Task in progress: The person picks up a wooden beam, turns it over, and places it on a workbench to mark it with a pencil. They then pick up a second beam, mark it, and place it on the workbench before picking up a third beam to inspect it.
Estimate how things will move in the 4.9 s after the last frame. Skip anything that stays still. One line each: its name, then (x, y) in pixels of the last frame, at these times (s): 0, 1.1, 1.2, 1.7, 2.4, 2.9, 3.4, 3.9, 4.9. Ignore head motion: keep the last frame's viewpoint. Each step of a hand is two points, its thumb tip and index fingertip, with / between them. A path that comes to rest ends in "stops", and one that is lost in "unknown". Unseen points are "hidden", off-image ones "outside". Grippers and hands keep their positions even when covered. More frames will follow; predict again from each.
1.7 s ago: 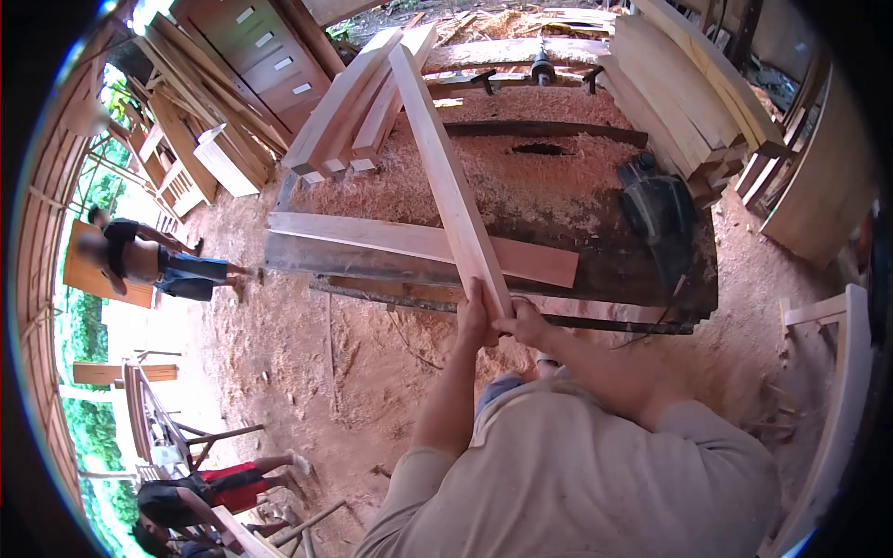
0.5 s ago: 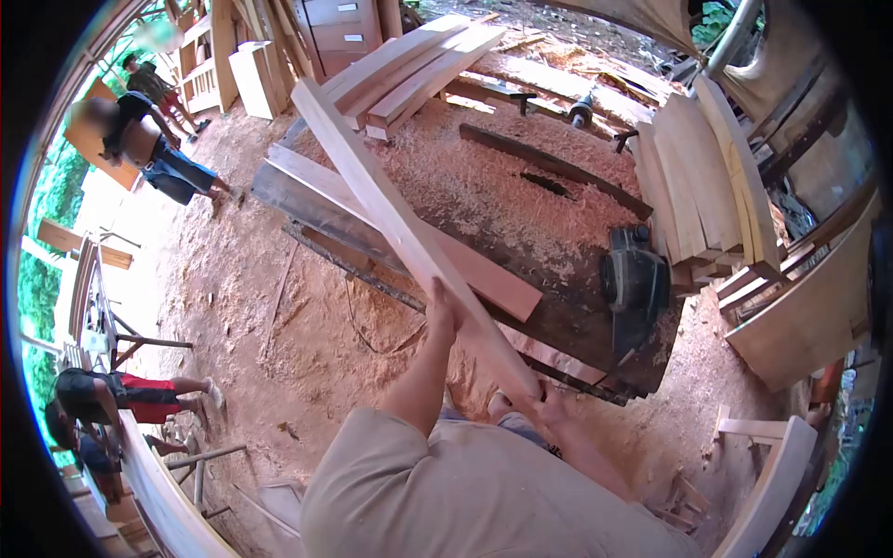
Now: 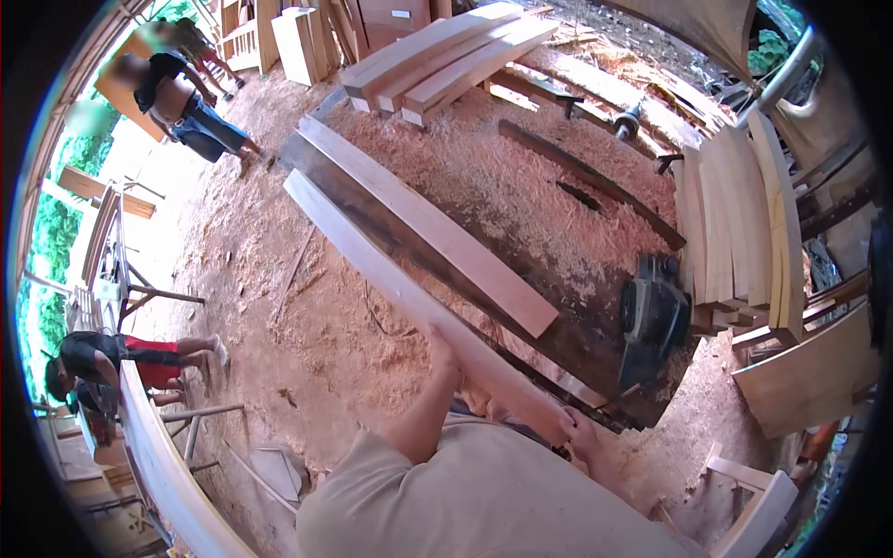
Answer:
wooden beam with notched end: (399, 290) (312, 199) (311, 202) (292, 225) (284, 240) (333, 264) (322, 270) (313, 260) (378, 385)
plain pinkish wooden beam: (426, 219) (426, 219) (426, 219) (426, 219) (426, 219) (424, 227) (404, 233) (361, 252) (327, 236)
left hand: (428, 322)/(448, 320) (260, 230)/(296, 185) (264, 230)/(297, 186) (288, 248)/(309, 216) (256, 256)/(298, 220) (345, 327)/(401, 317) (338, 350)/(399, 343) (329, 350)/(385, 324) (333, 355)/(380, 326)
right hand: (560, 417)/(559, 406) (328, 272)/(311, 239) (329, 276)/(317, 244) (319, 310)/(318, 256) (327, 346)/(310, 290) (515, 333)/(544, 295) (514, 343)/(505, 351) (439, 364)/(417, 336) (372, 358)/(359, 326)

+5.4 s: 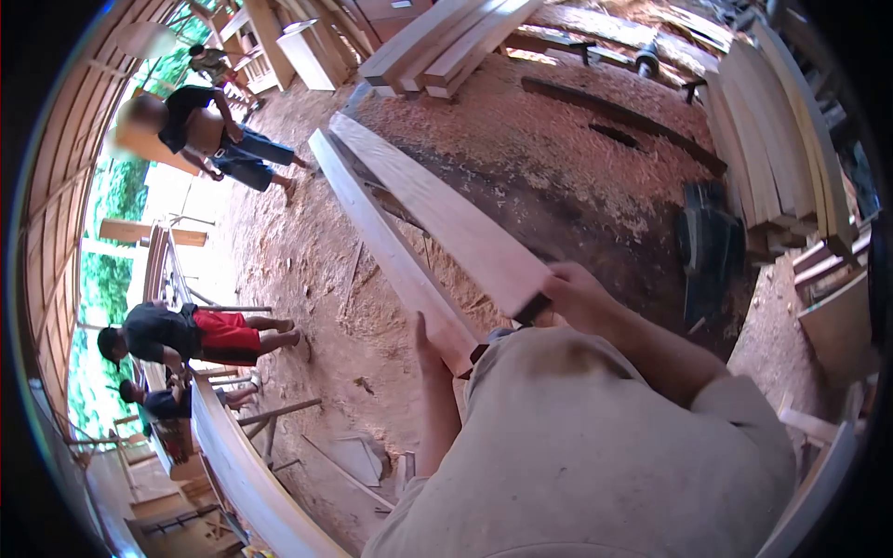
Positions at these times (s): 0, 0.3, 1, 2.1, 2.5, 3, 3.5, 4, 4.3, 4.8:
wooden beam with notched end: (381, 240) (397, 234) (438, 217) (444, 199) (444, 199) (444, 199) (444, 199) (460, 216) (457, 213) (389, 181)
plain pinkish wooden beam: (437, 209) (464, 200) (473, 183) (473, 183) (473, 183) (473, 183) (473, 183) (473, 183) (473, 183) (462, 192)
yellow pencil: hidden hidden hidden hidden hidden hidden hidden (618, 294) (593, 263) (520, 168)
left hand: (414, 311)/(438, 299) (490, 311)/(482, 303) (545, 278)/(529, 275) (464, 276)/(459, 289) (397, 313)/(402, 327) (415, 278)/(420, 289) (446, 237)/(461, 252) (484, 227)/(493, 252) (460, 199)/(457, 224) (433, 143)/(430, 149)
right hand: (535, 281)/(519, 279) (586, 282)/(575, 281) (612, 287)/(602, 295) (581, 346)/(578, 358) (533, 376)/(526, 377) (548, 343)/(545, 348) (562, 340)/(559, 344) (623, 302)/(615, 296) (597, 268)/(584, 261) (528, 157)/(515, 165)

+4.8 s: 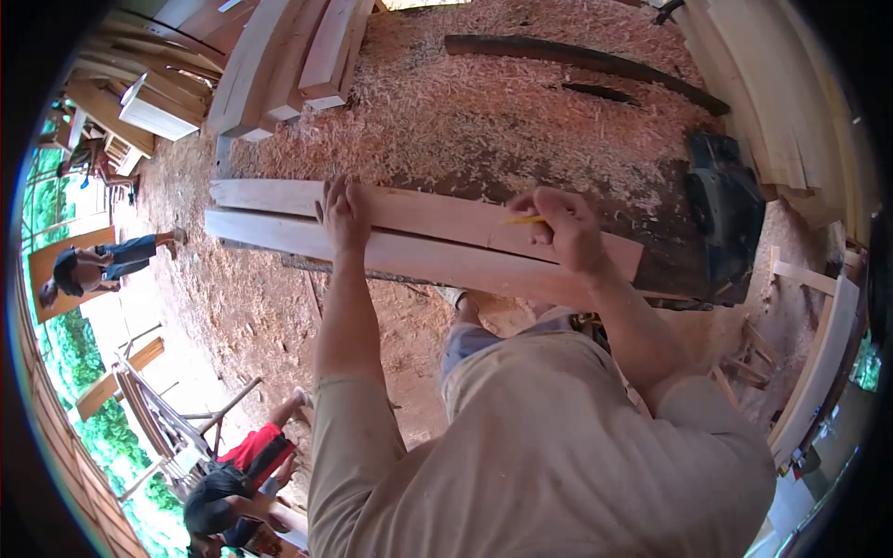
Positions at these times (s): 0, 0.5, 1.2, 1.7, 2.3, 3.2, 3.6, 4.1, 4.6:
plain pinkish wooden beam: (412, 212) (380, 226) (337, 206) (325, 206) (321, 203) stops
yellow pencil: (527, 219) (408, 155) (449, 183) (382, 158) (375, 162) stops
right hand: (538, 202)/(514, 208) (394, 145)/(391, 160) (436, 187)/(422, 184) (362, 159)/(360, 167) (358, 172)/(362, 173) stops

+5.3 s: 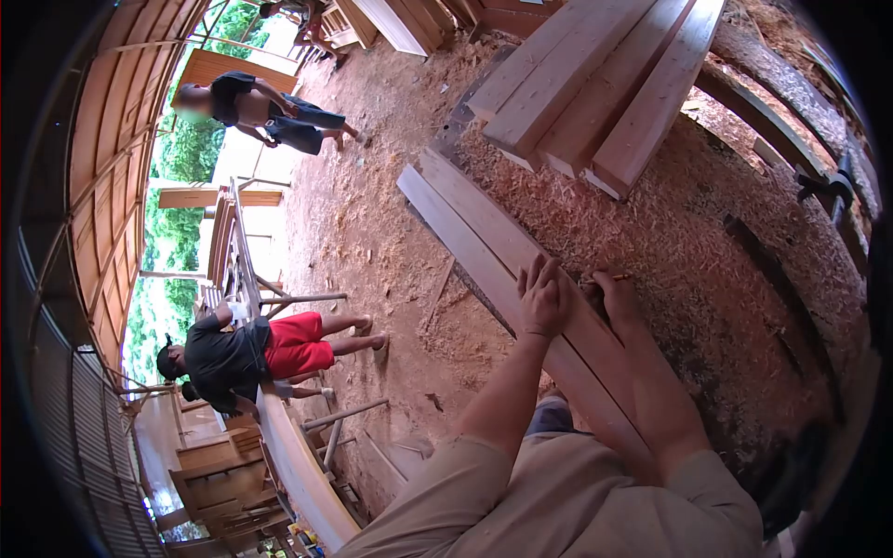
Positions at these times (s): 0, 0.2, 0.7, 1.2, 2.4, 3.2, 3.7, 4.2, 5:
plain pinkish wooden beam: (525, 262) (523, 257) (542, 290) (545, 293) (574, 328) (554, 309) stops
yellow pencil: (614, 278) (614, 279) (615, 282) (604, 282) (673, 370) (552, 445) (503, 338) (506, 320) (542, 358)
left hand: (563, 278)/(559, 273) (564, 279)/(560, 269) (563, 279)/(558, 269) (560, 280)/(557, 276) (567, 277)/(564, 275) (543, 444)/(540, 439) (498, 344)/(511, 347) (503, 327)/(517, 332) (535, 361)/(547, 375)
right hand: (598, 270)/(590, 276) (599, 269)/(591, 275) (603, 272)/(598, 289) (590, 279)/(588, 287) (656, 367)/(651, 372) (549, 447)/(555, 437) (565, 346)/(586, 315) (566, 348)/(584, 318) (564, 350)/(579, 321)

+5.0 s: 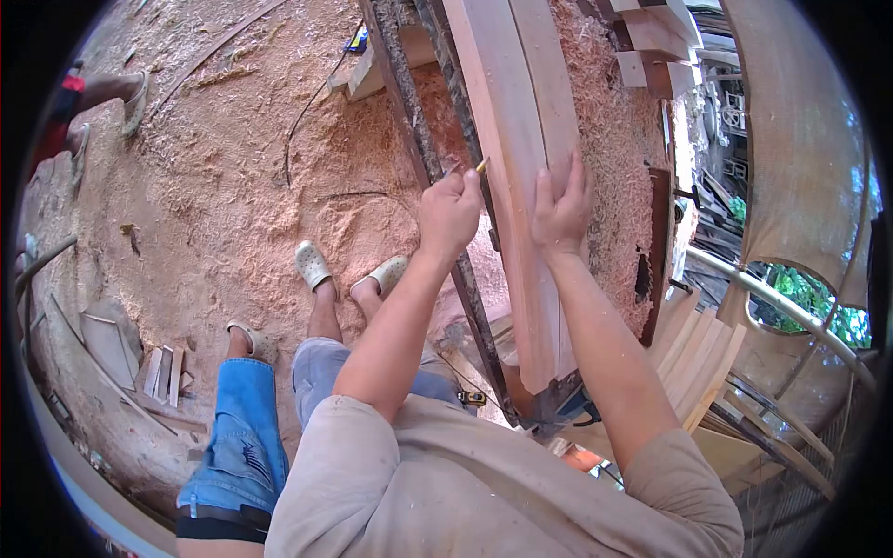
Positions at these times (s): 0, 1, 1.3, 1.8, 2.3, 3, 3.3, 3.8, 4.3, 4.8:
wooden beam with notched end: (505, 133) (505, 133) (505, 133) (485, 133) (467, 123) (456, 99) (457, 91) (448, 98) stops
plain pinkish wooden beam: (555, 112) (557, 136) (535, 137) (535, 136) (512, 117) (524, 102) (525, 96) (514, 92) stops
yellow pencil: (480, 167) (490, 202) (494, 215) (558, 182) (565, 187) (550, 128) (533, 143) (572, 149) hidden hidden
wooden beam with dark end: (724, 53) (724, 53) (724, 53) (724, 53) (724, 53) (724, 53) (724, 53) (724, 53) (724, 53) (734, 36)
left hand: (472, 167)/(466, 196) (307, 234)/(312, 256) (513, 207)/(503, 198) (560, 179)/(562, 176) (564, 179)/(567, 176) (550, 115)/(549, 117) (539, 131)/(542, 132) (590, 163)/(566, 170) (640, 165)/(643, 143) (666, 15)/outside
right hand: (543, 170)/(576, 149) (589, 198)/(600, 186) (569, 357)/(588, 358) (559, 352)/(561, 351) (567, 342)/(550, 342) (792, 492)/(804, 475) (768, 539)/(782, 529) (707, 290)/(708, 271) (648, 281)/(642, 273) (599, 238)/(588, 227)

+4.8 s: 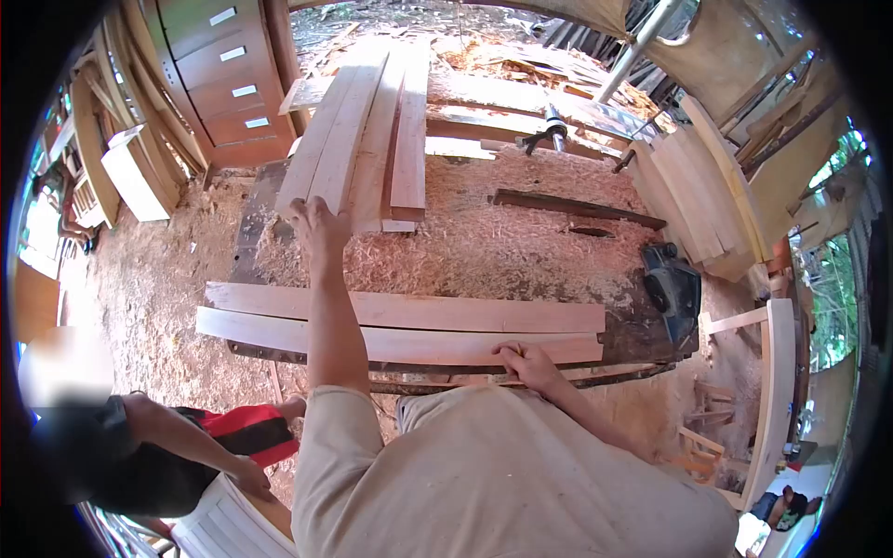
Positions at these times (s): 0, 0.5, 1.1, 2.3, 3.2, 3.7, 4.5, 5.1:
yellow pencil: hidden hidden hidden hidden hidden hidden (592, 336) (695, 234)
wooden beam with dark end: (346, 126) (413, 184) (534, 207) (650, 180) (648, 172) (615, 192) (591, 215) (620, 174)
left hand: (340, 210)/(317, 201) (425, 338)/(404, 331) (559, 312)/(540, 312) (652, 208)/(599, 212) (649, 219)/(615, 245) (574, 179)/(553, 173) (494, 278)/(542, 246) (588, 168)/(632, 147)
right hand: (501, 350)/(494, 350) (534, 340)/(521, 342) (558, 281)/(527, 296) (632, 194)/(631, 201) (653, 184)/(651, 194) (626, 195)/(610, 209) (583, 338)/(575, 295) (668, 226)/(666, 183)

